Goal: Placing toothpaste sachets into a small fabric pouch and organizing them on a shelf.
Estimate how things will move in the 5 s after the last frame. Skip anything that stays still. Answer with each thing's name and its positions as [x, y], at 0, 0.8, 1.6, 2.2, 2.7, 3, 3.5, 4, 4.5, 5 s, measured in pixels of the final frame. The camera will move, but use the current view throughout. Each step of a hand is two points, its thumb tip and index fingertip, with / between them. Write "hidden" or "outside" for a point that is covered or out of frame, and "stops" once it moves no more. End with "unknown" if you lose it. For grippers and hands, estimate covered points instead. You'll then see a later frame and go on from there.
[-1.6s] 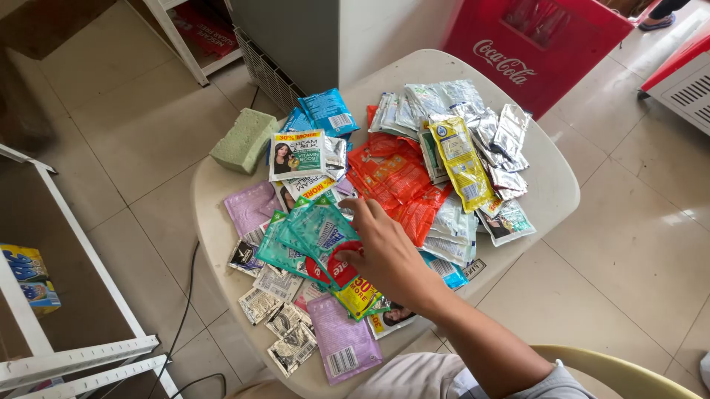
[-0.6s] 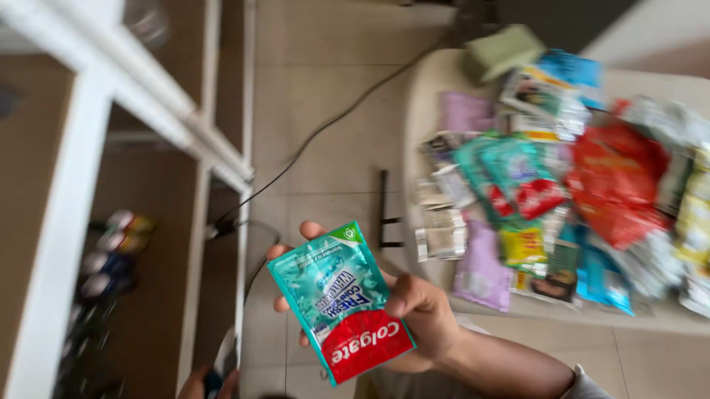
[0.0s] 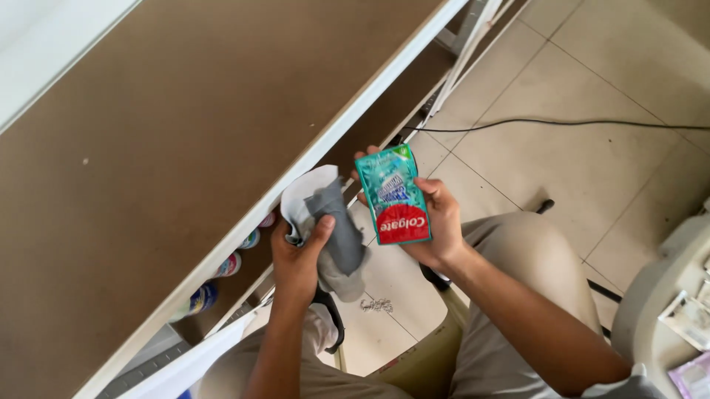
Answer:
teal and red Colgate toothpaste sachet: [394, 196] [365, 226] [363, 221] [369, 231] [361, 225] [363, 225] [368, 245] [367, 238] [373, 236] [348, 200]
grey, white and navy fabric pouch: [327, 227] [329, 220] [323, 218] [337, 223] [327, 215] [331, 214] [349, 208] [333, 206] [349, 210] [374, 231]
left hand: [337, 221]/[326, 211] [344, 204]/[335, 220] [335, 199]/[326, 209] [354, 215]/[342, 215] [337, 207]/[329, 204] [349, 210]/[339, 206] [347, 228]/[353, 211] [334, 227]/[339, 209] [350, 234]/[362, 215] [360, 252]/[385, 238]
right hand: [417, 177]/[372, 147] [378, 205]/[345, 181] [382, 204]/[348, 186] [378, 206]/[345, 189] [385, 197]/[345, 187] [392, 193]/[345, 184] [390, 195]/[342, 203] [390, 197]/[340, 202] [392, 176]/[331, 206] [395, 183]/[341, 170]

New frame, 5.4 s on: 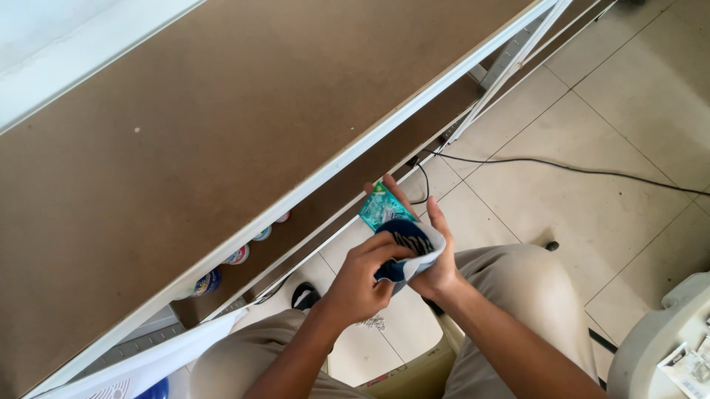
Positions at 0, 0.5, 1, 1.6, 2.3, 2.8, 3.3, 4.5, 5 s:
teal and red Colgate toothpaste sachet: [385, 212] [382, 203] [410, 250] [400, 228] [406, 237] [402, 243] [397, 248] [385, 208] [383, 204]
grey, white and navy fabric pouch: [408, 249] [405, 238] [384, 226] [369, 231] [371, 222] [373, 213] [362, 208] [411, 239] [406, 236]
left hand: [392, 265]/[414, 257] [399, 253]/[415, 246] [391, 239]/[393, 228] [381, 222]/[370, 226] [373, 235]/[370, 222] [367, 242]/[375, 215] [361, 236]/[368, 210] [396, 259]/[418, 244] [395, 256]/[412, 241]
right hand: [432, 196]/[383, 180] [440, 194]/[385, 207] [427, 213]/[390, 233] [418, 232]/[391, 227] [422, 218]/[387, 210] [415, 227]/[383, 216] [410, 230]/[377, 217] [450, 193]/[385, 196] [450, 195]/[384, 192]

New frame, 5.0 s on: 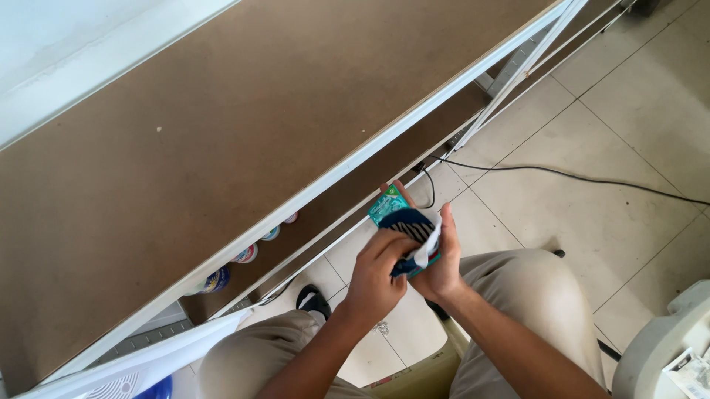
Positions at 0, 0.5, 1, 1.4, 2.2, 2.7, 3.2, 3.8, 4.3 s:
teal and red Colgate toothpaste sachet: [390, 206] [381, 205] [397, 244] [413, 240] [414, 247] [402, 246] [405, 229] [402, 202] [402, 237]
grey, white and navy fabric pouch: [412, 238] [405, 233] [367, 193] [388, 210] [397, 225] [350, 200] [356, 228] [407, 241] [372, 229]
left hand: [400, 258]/[418, 244] [395, 256]/[415, 241] [369, 227]/[370, 197] [386, 244]/[392, 217] [394, 242]/[410, 233] [354, 211]/[350, 192] [374, 225]/[365, 213] [400, 273]/[413, 249] [381, 214]/[381, 219]
right hand: [456, 199]/[391, 195] [439, 205]/[385, 197] [417, 237]/[397, 237] [429, 218]/[401, 222] [438, 208]/[400, 219] [424, 239]/[406, 240] [435, 201]/[409, 197] [430, 204]/[406, 212] [409, 234]/[394, 201]

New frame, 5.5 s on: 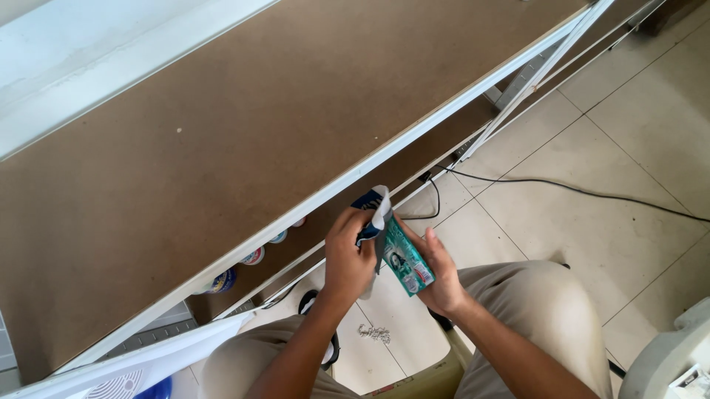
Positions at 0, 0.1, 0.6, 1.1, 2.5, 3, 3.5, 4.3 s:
teal and red Colgate toothpaste sachet: [404, 253] [406, 250] [406, 253] [416, 249] [411, 248] [414, 235] [415, 237] [416, 209]
grey, white and navy fabric pouch: [374, 219] [375, 218] [382, 212] [394, 245] [394, 224] [411, 231] [409, 230] [416, 237]
left hand: [375, 229]/[379, 215] [376, 230]/[382, 215] [380, 247]/[392, 223] [406, 234]/[396, 227] [397, 242]/[406, 230] [404, 251]/[420, 243] [401, 255]/[419, 241] [397, 266]/[421, 243]
right hand: [432, 229]/[394, 215] [426, 231]/[397, 213] [424, 246]/[400, 232] [430, 222]/[401, 207] [447, 209]/[386, 219] [461, 207]/[408, 186] [461, 208]/[412, 185] [448, 219]/[418, 187]

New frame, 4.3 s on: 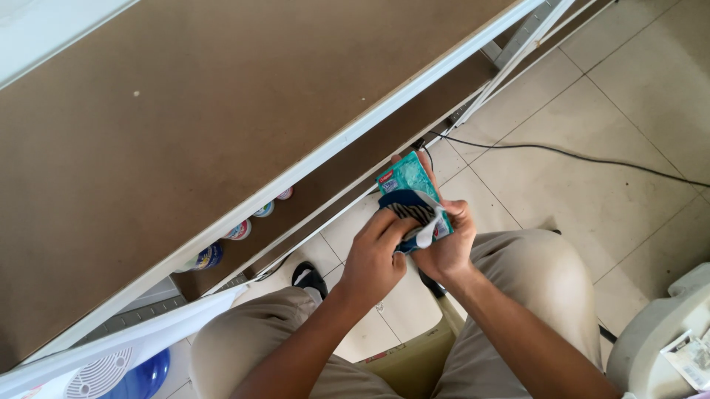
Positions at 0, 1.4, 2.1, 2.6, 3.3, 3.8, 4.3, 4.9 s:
teal and red Colgate toothpaste sachet: [413, 188] [410, 229] [414, 212] [417, 206] [412, 206] [387, 188] [411, 230] [403, 230]
grey, white and navy fabric pouch: [412, 217] [377, 190] [391, 221] [391, 222] [394, 226] [402, 217] [397, 208] [364, 190]
left hand: [392, 247]/[417, 224] [367, 223]/[389, 197] [397, 215]/[389, 205] [400, 209]/[389, 207] [405, 219]/[393, 219] [395, 238]/[413, 229] [385, 234]/[404, 219] [357, 192]/[363, 180]
right hand: [446, 199]/[415, 165] [435, 223]/[404, 211] [425, 226]/[391, 176] [428, 225]/[403, 157] [426, 219]/[406, 157] [449, 190]/[394, 164] [435, 205]/[393, 196] [426, 228]/[394, 213]

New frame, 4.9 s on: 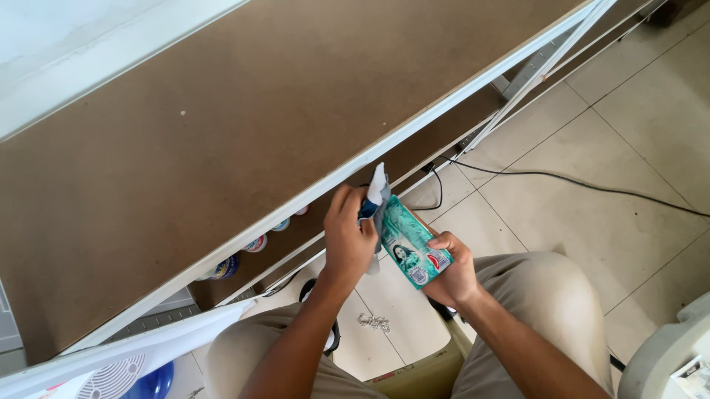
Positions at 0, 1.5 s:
teal and red Colgate toothpaste sachet: [410, 242] [448, 221]
grey, white and navy fabric pouch: [374, 203] [403, 239]
left hand: [367, 205]/[373, 194] [390, 209]/[399, 208]
right hand: [432, 239]/[402, 225] [462, 243]/[465, 198]

